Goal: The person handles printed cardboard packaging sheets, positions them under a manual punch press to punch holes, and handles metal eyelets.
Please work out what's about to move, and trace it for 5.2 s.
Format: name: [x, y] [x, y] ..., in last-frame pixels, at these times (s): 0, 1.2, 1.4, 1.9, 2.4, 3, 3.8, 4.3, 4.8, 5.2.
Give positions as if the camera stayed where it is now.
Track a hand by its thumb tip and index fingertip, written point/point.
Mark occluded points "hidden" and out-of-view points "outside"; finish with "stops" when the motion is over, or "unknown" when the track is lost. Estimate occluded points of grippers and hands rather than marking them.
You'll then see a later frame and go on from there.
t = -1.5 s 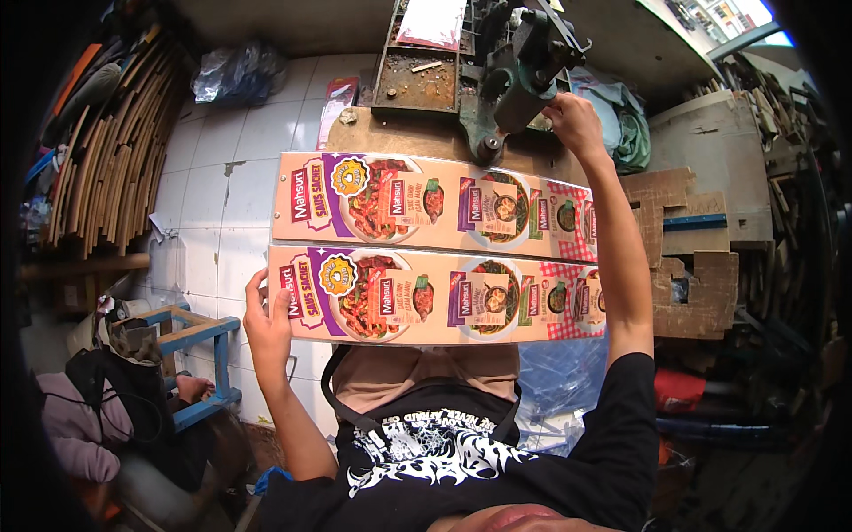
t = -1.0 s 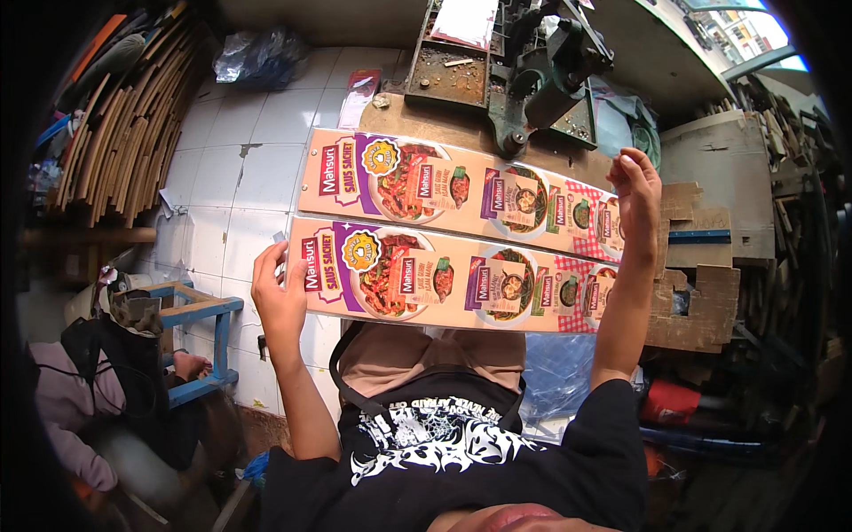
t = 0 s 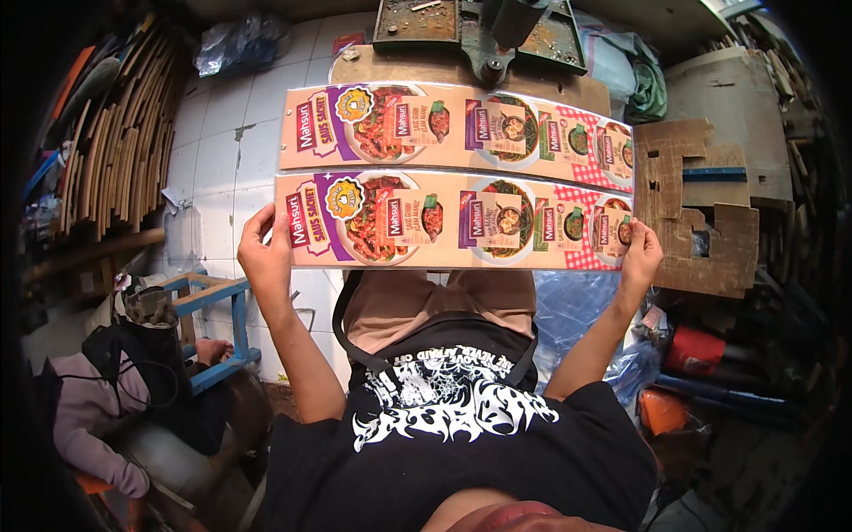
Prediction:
printed Mahsuri cardboard sheet: [459, 221] [469, 219] [465, 219] [428, 244] [410, 266] [422, 252] [520, 205] [519, 174] stops
left hand: [281, 214]/[271, 206] [283, 210]/[273, 201] [276, 211]/[266, 204] [208, 269]/[199, 204] [236, 243]/[214, 206] [337, 201]/[327, 143] [469, 125]/[477, 140] [461, 105]/[473, 121] [466, 105]/[479, 118] [465, 105]/[481, 119]
right hand: [637, 221]/[630, 221] [671, 231]/[661, 225] [684, 240]/[673, 232] [719, 280]/[714, 274] [694, 281]/[687, 274] [556, 211]/[536, 223] [563, 191]/[543, 207] [560, 164]/[542, 181] [564, 164]/[550, 188] [564, 165]/[552, 192]

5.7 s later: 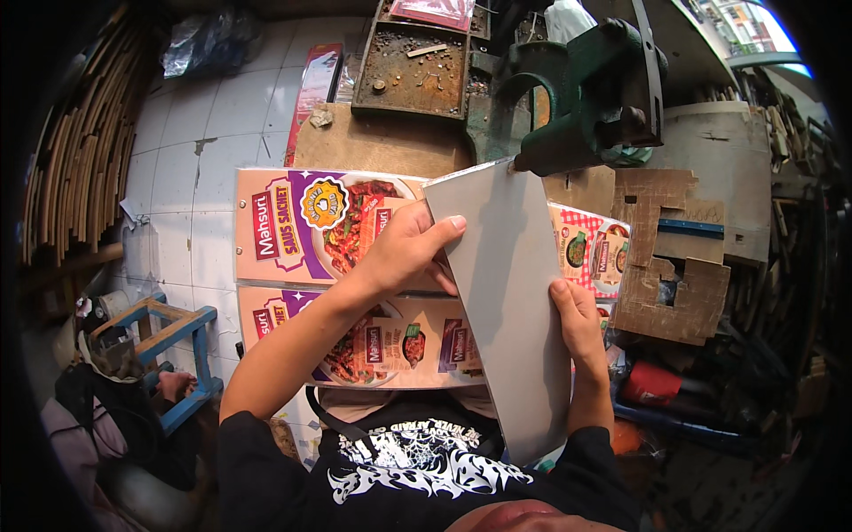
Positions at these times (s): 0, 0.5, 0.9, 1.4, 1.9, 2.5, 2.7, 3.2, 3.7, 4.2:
printed Mahsuri cardboard sheet: [509, 295] [508, 298] [517, 312] [527, 333] [531, 343] [536, 354] [535, 353] [535, 353] [524, 333] [536, 309]
left hand: [463, 219]/[475, 228] [463, 215]/[477, 226] [472, 225]/[483, 237] [483, 253]/[488, 273] [486, 268]/[488, 295] [494, 286]/[495, 308] [495, 286]/[498, 307] [494, 286]/[501, 302] [486, 263]/[494, 273] [501, 235]/[507, 231]
right hand: [558, 281]/[536, 298] [558, 281]/[538, 298] [574, 281]/[557, 307] [588, 222]/[578, 204] [551, 158]/[536, 160] [539, 150]/[528, 155] [533, 157]/[525, 157] [510, 168]/[509, 150] [583, 290]/[570, 247] [563, 308]/[584, 265]

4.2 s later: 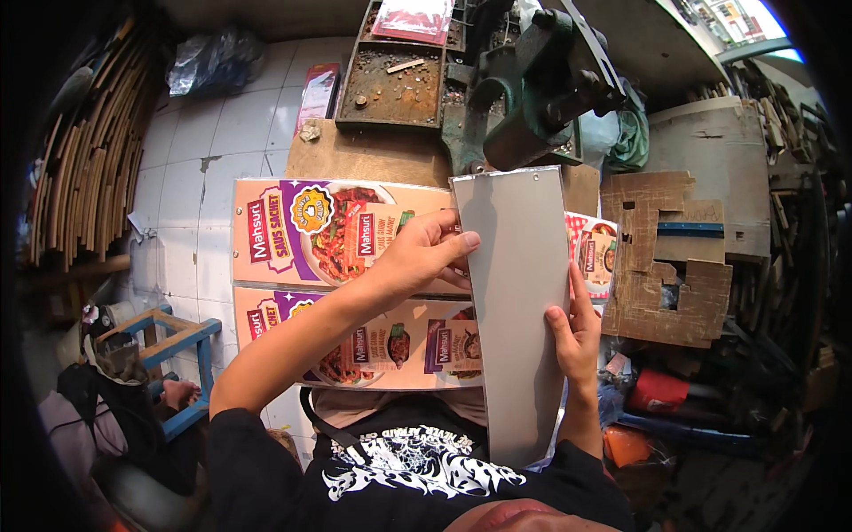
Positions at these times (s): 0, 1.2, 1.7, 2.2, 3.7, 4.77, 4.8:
printed Mahsuri cardboard sheet: [519, 309] [519, 298] [521, 300] [494, 356] [463, 361] [419, 384] [416, 379]
left hand: [477, 234]/[487, 233] [473, 223]/[486, 220] [471, 224]/[483, 220] [445, 232]/[479, 253] [305, 320]/[318, 318] [217, 381]/[224, 366] [215, 377]/[222, 363]
right hand: [549, 307]/[570, 264] [550, 294]/[568, 253] [552, 298]/[573, 256] [509, 437]/[527, 382] [523, 360]/[526, 339] [628, 353]/[637, 340] [624, 352]/[629, 339]

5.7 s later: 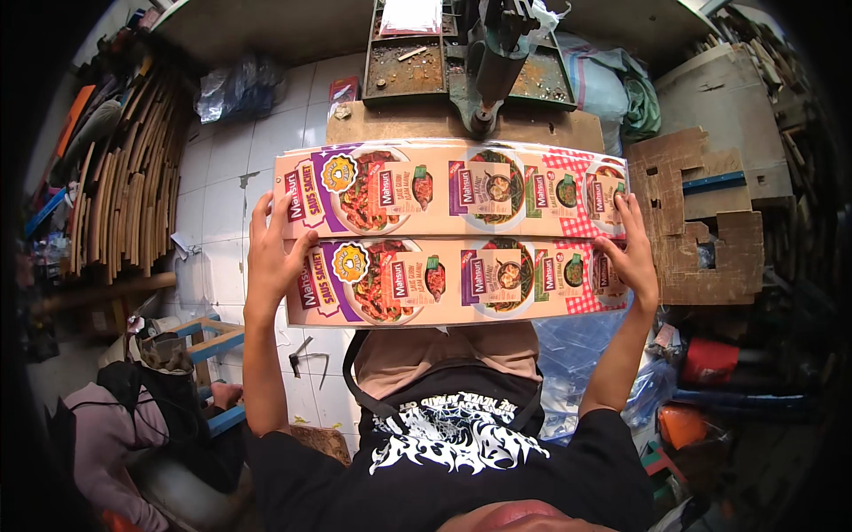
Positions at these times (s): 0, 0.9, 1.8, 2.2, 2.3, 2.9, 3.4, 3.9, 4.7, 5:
left hand: [310, 232]/[288, 197] [402, 137]/[382, 118] [406, 137]/[385, 118] [407, 137]/[385, 125] stops
right hand: [600, 238]/[620, 197] [514, 123]/[529, 122] [512, 127]/[526, 127] stops

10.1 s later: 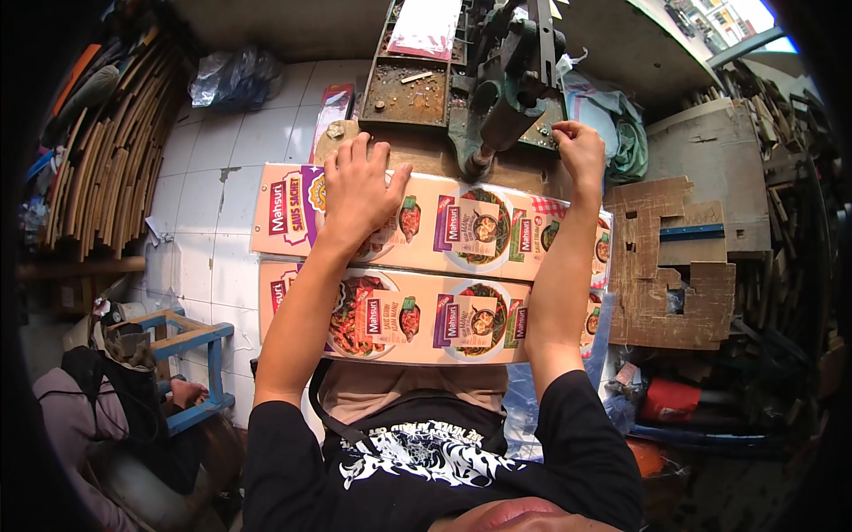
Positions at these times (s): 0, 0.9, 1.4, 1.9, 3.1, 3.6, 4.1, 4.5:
right hand: [556, 129]/[557, 127] [559, 122]/[560, 121] [562, 117]/[561, 113] [550, 119]/[550, 114] [542, 126]/[543, 124] [549, 124]/[548, 121] [540, 128]/[540, 126] [539, 127]/[538, 125]

